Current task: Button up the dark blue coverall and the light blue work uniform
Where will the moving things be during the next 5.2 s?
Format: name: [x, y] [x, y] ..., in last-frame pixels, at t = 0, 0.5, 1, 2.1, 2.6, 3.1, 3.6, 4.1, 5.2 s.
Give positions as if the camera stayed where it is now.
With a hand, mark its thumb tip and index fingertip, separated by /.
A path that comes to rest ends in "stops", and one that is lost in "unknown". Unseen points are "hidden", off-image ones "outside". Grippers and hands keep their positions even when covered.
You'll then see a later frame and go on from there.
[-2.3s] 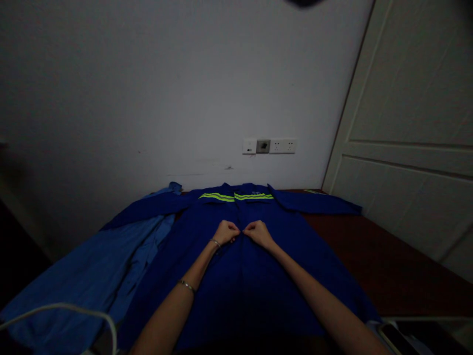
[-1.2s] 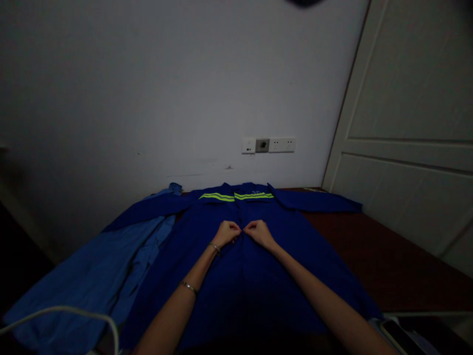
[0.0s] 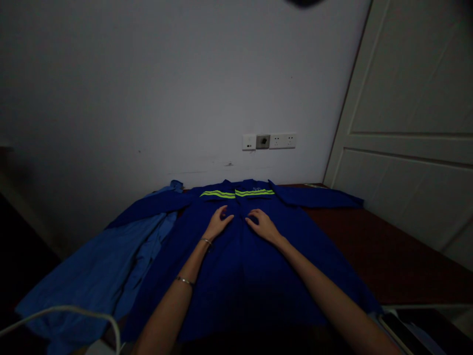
dark blue coverall with reflective stripes: [242, 240] [240, 230] [239, 221] stops
left hand: [233, 217]/[229, 207] [236, 218]/[235, 210] [235, 212]/[235, 205] [245, 239]/[239, 243] [240, 240]/[237, 242] [241, 237]/[236, 241] [237, 240]/[232, 242] [236, 236]/[233, 238] [235, 229]/[239, 231]
right hand: [247, 220]/[247, 217] [241, 223]/[242, 212] [240, 215]/[242, 206] [245, 233]/[240, 234] [243, 235]/[241, 235] [241, 234]/[240, 234] [240, 234]/[238, 235] [238, 234]/[237, 236] [241, 228]/[240, 229]

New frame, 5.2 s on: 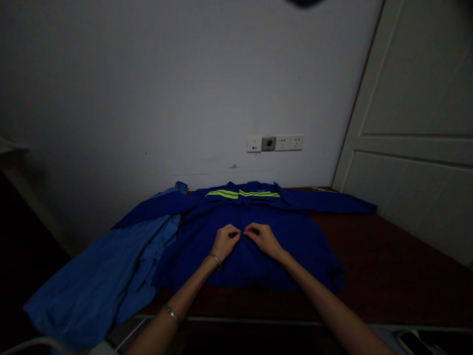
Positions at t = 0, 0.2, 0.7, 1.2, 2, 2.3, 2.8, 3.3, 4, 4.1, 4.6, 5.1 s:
left hand: [240, 234]/[243, 235] [241, 234]/[243, 235] [243, 238]/[244, 239] [241, 239]/[243, 238] [239, 231]/[238, 237] [242, 237]/[238, 240] [240, 238]/[238, 239] [239, 236]/[240, 235] [238, 237]/[240, 237] [239, 236]/[241, 237] [237, 234]/[238, 235] [247, 246]/[243, 251]
right hand: [246, 233]/[245, 234] [246, 233]/[245, 233] [247, 236]/[246, 237] [247, 236]/[246, 237] [246, 235]/[244, 235] [246, 235]/[243, 235] [244, 238]/[240, 238] [245, 235]/[244, 235] [247, 238]/[245, 240] [248, 237]/[246, 239] [255, 226]/[255, 231] [253, 219]/[255, 224]

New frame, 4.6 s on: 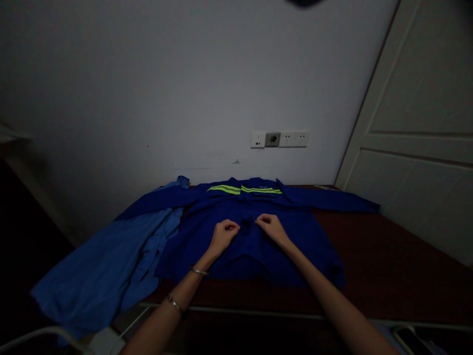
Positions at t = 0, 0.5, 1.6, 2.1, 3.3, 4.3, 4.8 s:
left hand: [239, 228]/[239, 230] [249, 240]/[244, 245] [245, 247]/[243, 248] [247, 249]/[242, 250] [245, 251]/[244, 249] stops
right hand: [257, 221]/[257, 226] [255, 215]/[257, 220] [248, 246]/[249, 251] [250, 244]/[251, 249] [251, 248]/[250, 250] [250, 253]/[249, 248] [254, 245]/[253, 249]

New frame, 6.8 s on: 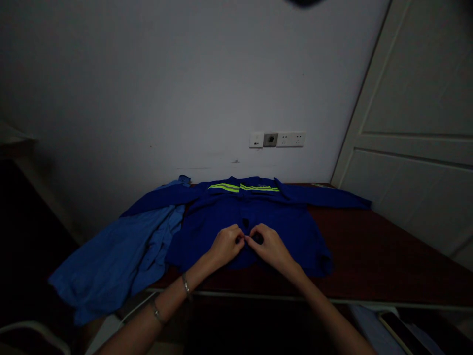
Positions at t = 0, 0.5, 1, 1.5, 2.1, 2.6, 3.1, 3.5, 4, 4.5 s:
dark blue coverall with reflective stripes: [244, 216] [244, 215] [237, 219] [237, 219] [236, 217] [236, 216] [236, 214] [237, 220] [238, 226] [241, 226]
left hand: [241, 239]/[245, 243] [239, 239]/[244, 241] [199, 209]/[203, 200] [123, 207]/[121, 206] [123, 216]/[117, 221] [125, 211]/[119, 218] [130, 187]/[128, 191] [218, 197]/[221, 195] [230, 216]/[234, 214] unknown
right hand: [248, 237]/[250, 239] [252, 233]/[251, 236] [240, 216]/[240, 217] [234, 231]/[232, 230] [236, 230]/[233, 227] [236, 229]/[233, 227] [237, 229]/[234, 226] [249, 207]/[245, 208] [254, 210]/[252, 208] [268, 202]/[263, 201]

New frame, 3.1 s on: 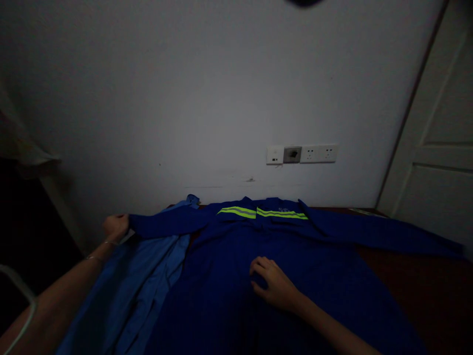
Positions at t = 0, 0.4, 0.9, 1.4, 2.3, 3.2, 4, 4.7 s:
dark blue coverall with reflective stripes: [253, 254] [254, 256] [256, 261] [258, 259] [264, 260] [265, 261] stops
left hand: [130, 213]/[129, 216] [230, 235]/[234, 231] [247, 263]/[252, 259] unknown
right hand: [257, 284]/[252, 277] [273, 250]/[267, 249] [279, 252]/[276, 247] [299, 243]/[292, 240] [289, 243]/[286, 241] [286, 247]/[287, 248] stops

